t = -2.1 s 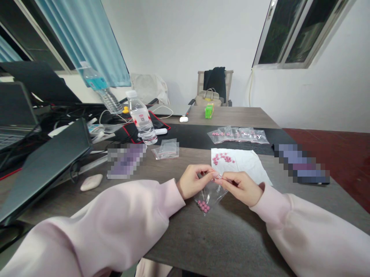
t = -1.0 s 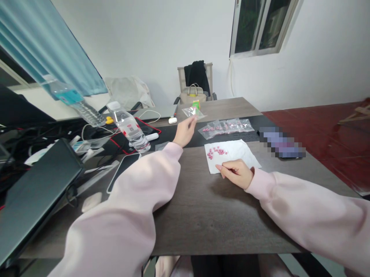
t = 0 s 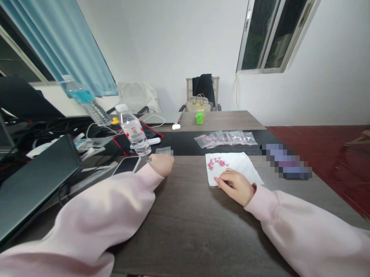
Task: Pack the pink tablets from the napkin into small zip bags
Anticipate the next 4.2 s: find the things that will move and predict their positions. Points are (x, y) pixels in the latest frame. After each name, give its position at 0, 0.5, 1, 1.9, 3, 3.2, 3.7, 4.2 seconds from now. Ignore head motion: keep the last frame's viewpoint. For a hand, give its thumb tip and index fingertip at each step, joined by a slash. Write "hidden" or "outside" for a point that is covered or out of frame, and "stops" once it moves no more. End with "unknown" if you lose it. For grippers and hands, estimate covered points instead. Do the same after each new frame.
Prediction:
small clear zip bag: (173, 160) (185, 167) (204, 193) (214, 194) (211, 182) (212, 185) (211, 178) (211, 178)
small clear zip bag: hidden (174, 164) (179, 174) stops
right hand: (216, 179)/(224, 191) (218, 176)/(223, 185) (213, 189)/(215, 192) (214, 188)/(214, 196) (217, 181)/(226, 180) (219, 182)/(226, 179) (228, 166)/(227, 165) (223, 176)/(219, 174)

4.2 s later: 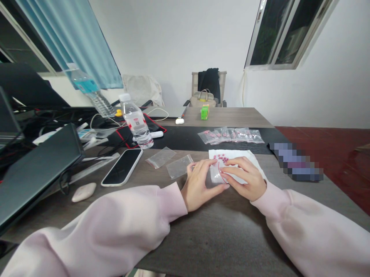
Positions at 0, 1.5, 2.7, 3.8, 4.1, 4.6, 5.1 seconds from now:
left hand: (227, 187)/(219, 165) (223, 179)/(215, 161) stops
right hand: (227, 173)/(222, 171) (226, 169)/(221, 166) (229, 165)/(226, 166) (230, 164)/(229, 164) (231, 162)/(231, 164) (230, 164)/(225, 164) (227, 167)/(222, 166)

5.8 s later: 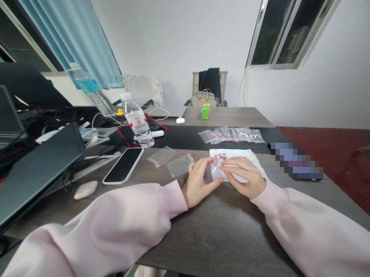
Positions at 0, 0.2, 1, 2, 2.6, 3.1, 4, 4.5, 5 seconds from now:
small clear zip bag: (216, 171) (214, 170) (212, 168) (213, 171) (215, 172) (213, 178) (220, 186) (223, 191) (223, 192)
left hand: (222, 179)/(217, 162) (222, 178)/(217, 161) (220, 176)/(214, 159) (221, 180)/(216, 162) (224, 180)/(218, 162) (223, 176)/(214, 159) (219, 166)/(216, 178) (224, 173)/(222, 176) (223, 173)/(220, 178)
right hand: (228, 171)/(219, 170) (231, 168)/(220, 164) (229, 166)/(223, 163) (232, 160)/(232, 161) (226, 175)/(219, 174) (224, 173)/(225, 177) (227, 170)/(222, 160) (224, 173)/(226, 180) (225, 173)/(229, 180)

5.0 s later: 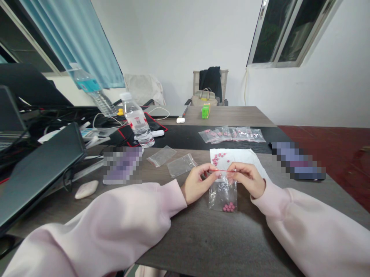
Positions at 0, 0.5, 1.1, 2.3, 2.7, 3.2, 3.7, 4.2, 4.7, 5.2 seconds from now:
small clear zip bag: (223, 192) (221, 194) (222, 197) (222, 205) (221, 200) (223, 191) (215, 157) (201, 136) stops
small clear zip bag: (181, 165) (181, 165) (181, 165) (181, 165) (181, 165) (181, 165) (181, 165) (181, 165) (183, 168) (208, 171)
left hand: (223, 173)/(220, 178) (222, 175)/(220, 177) (224, 178)/(223, 180) (227, 183)/(224, 186) (225, 179)/(224, 182) (223, 174)/(224, 178) (213, 143)/(215, 142) (197, 142)/(205, 139) (193, 160)/(184, 155) (206, 161)/(203, 155)
right hand: (226, 173)/(229, 180) (225, 175)/(228, 181) (226, 179)/(230, 186) (221, 186)/(230, 191) (222, 180)/(227, 188) (225, 171)/(235, 182) (239, 155)/(228, 164) (232, 158)/(228, 165) (230, 161)/(227, 167) (224, 165)/(222, 164)

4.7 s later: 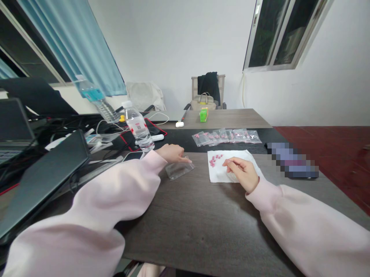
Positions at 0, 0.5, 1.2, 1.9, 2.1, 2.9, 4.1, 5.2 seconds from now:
small clear zip bag: (179, 168) (197, 169) (210, 169) (210, 176) (210, 180) (202, 169) (204, 171) (197, 164)
left hand: (191, 162)/(182, 158) (203, 163)/(199, 157) (219, 178)/(208, 151) (218, 188)/(217, 163) (225, 199)/(221, 167) (215, 178)/(210, 162) (219, 183)/(211, 163) (211, 174)/(204, 159)
right hand: (226, 162)/(223, 168) (220, 166)/(218, 165) (216, 174)/(223, 178) (214, 179)/(216, 180) (212, 181)/(220, 183) (226, 165)/(221, 162) (221, 169)/(216, 167) (214, 162)/(212, 160)

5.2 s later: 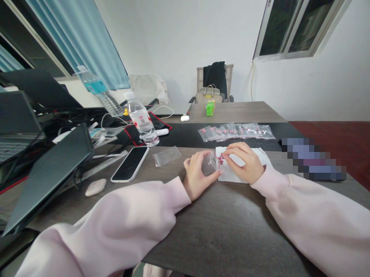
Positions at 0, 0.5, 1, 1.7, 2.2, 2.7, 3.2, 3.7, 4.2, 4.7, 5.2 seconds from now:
right hand: (224, 158)/(222, 157) (224, 162)/(223, 162) (224, 163)/(220, 163) (223, 163)/(222, 162) (224, 160)/(223, 162) (225, 160)/(219, 156) (224, 164)/(224, 163) (228, 157)/(226, 157) (224, 164)/(227, 164) (231, 152)/(229, 153) (224, 159)/(228, 161)

